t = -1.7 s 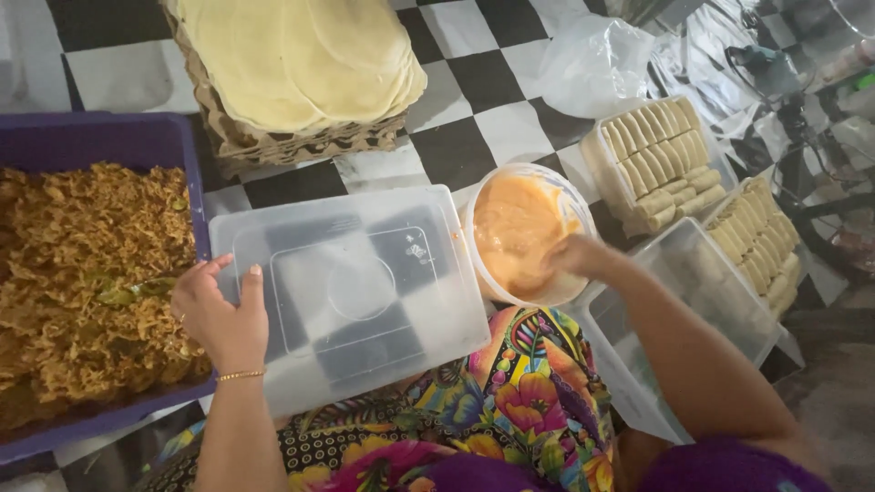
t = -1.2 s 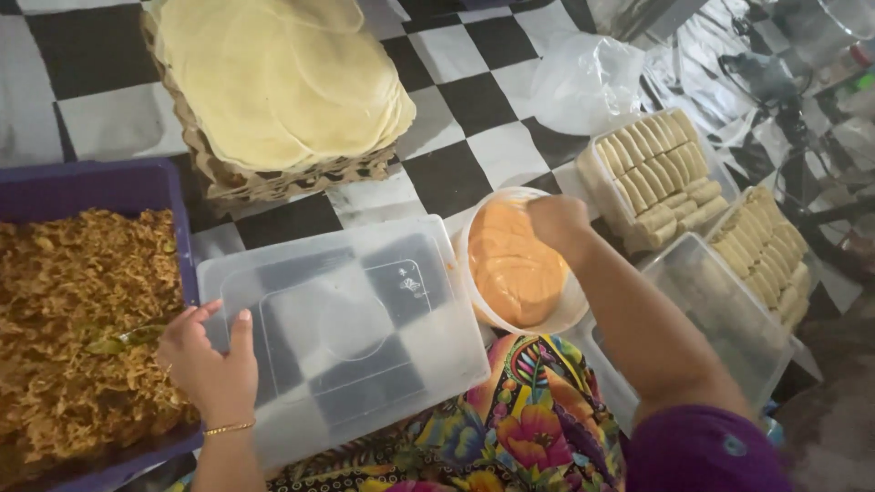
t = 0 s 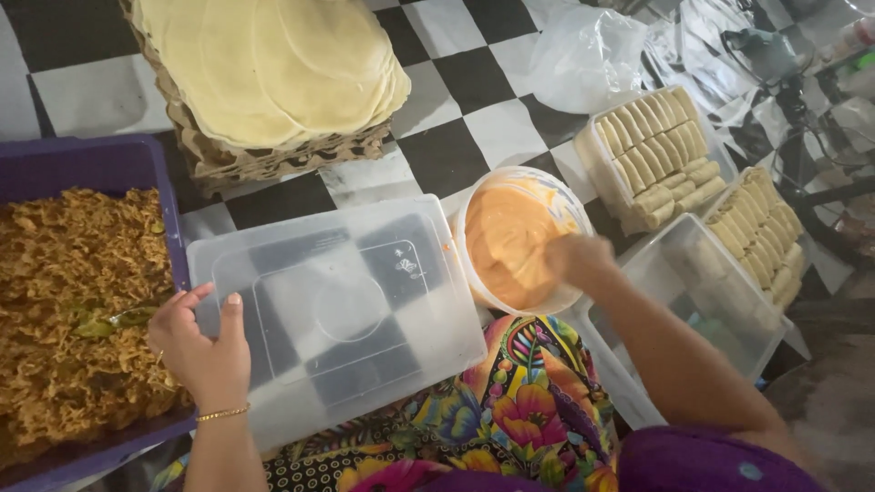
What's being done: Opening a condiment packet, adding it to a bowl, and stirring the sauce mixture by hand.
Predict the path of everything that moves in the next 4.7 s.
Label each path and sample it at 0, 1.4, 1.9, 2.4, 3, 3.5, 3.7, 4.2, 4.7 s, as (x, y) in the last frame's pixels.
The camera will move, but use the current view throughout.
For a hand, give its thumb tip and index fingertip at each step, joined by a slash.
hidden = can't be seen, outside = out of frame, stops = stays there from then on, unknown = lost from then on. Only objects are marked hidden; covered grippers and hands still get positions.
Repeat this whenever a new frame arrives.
small metal spoon: (543, 257) hidden (548, 194) (543, 213) (558, 283) (532, 295) (558, 238) (540, 291) (536, 274)
right hand: (552, 265)/(556, 266) (509, 207)/(514, 206) (569, 195)/(575, 200) (563, 231)/(566, 241) (568, 281)/(577, 280) (541, 268)/(516, 263) (575, 255)/(575, 260) (554, 293)/(548, 289) (550, 271)/(539, 272)

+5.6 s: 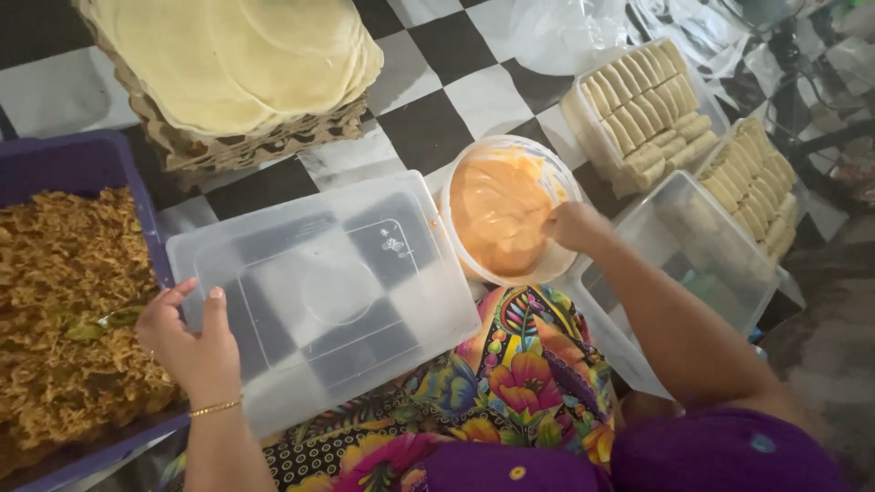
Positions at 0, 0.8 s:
left hand: (217, 299)/(197, 287) (204, 303)/(175, 292)

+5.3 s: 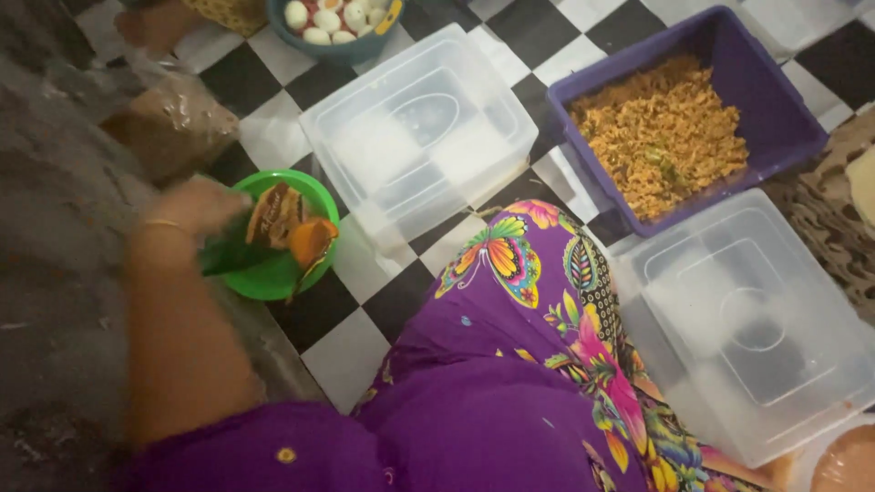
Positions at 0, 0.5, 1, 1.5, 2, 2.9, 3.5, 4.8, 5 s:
orange and brown Mentai sauce packet: (276, 216) (277, 184) (238, 133) (778, 335) outside outside outside outside outside
green condiment pouch: (232, 246) (204, 206) (204, 206) hidden hidden hidden hidden hidden hidden
left hand: (239, 197)/(218, 217) (275, 211)/(260, 213) (190, 152)/(193, 147) outside/(862, 290) outside outside outside outside outside

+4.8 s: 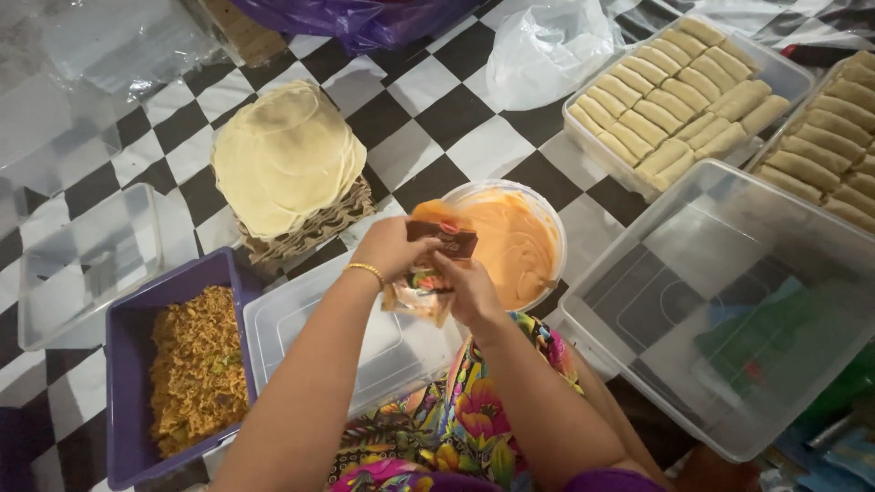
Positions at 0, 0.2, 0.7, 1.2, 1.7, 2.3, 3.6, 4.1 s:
orange and brown Mentai sauce packet: (432, 260) (433, 258) (431, 260) (423, 264) (437, 266) (432, 278) (441, 281) (439, 281)
left hand: (437, 248)/(420, 242) (436, 241)/(424, 243) (436, 234)/(426, 248) (427, 241)/(417, 239) (438, 224)/(422, 244) (437, 241)/(430, 247) (439, 246)/(432, 264) (427, 255)/(423, 260)
right hand: (423, 249)/(427, 264) (435, 242)/(438, 266) (438, 234)/(435, 252) (435, 243)/(435, 252) (451, 244)/(448, 246) (440, 245)/(445, 247) (440, 245)/(444, 250) (449, 243)/(445, 251)

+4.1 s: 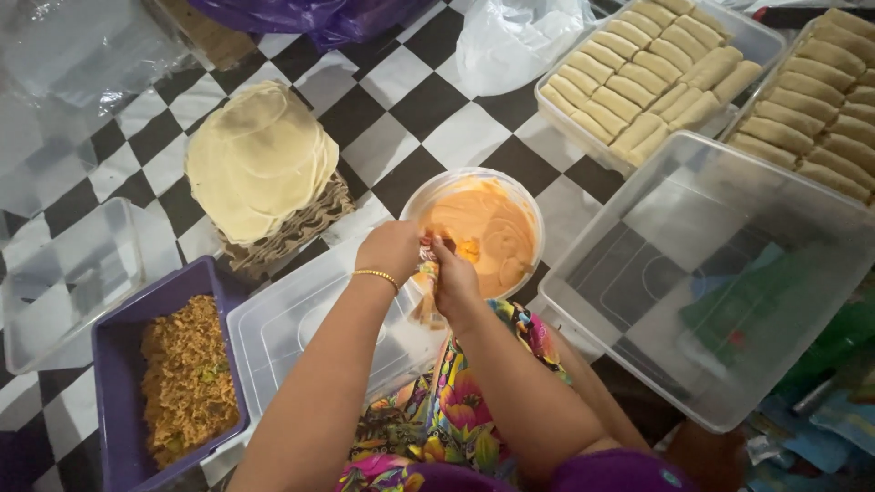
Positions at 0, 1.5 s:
orange and brown Mentai sauce packet: (429, 273) (288, 313)
left hand: (413, 248)/(410, 253) (227, 336)/(243, 324)
right hand: (438, 234)/(435, 243) (480, 231)/(459, 244)

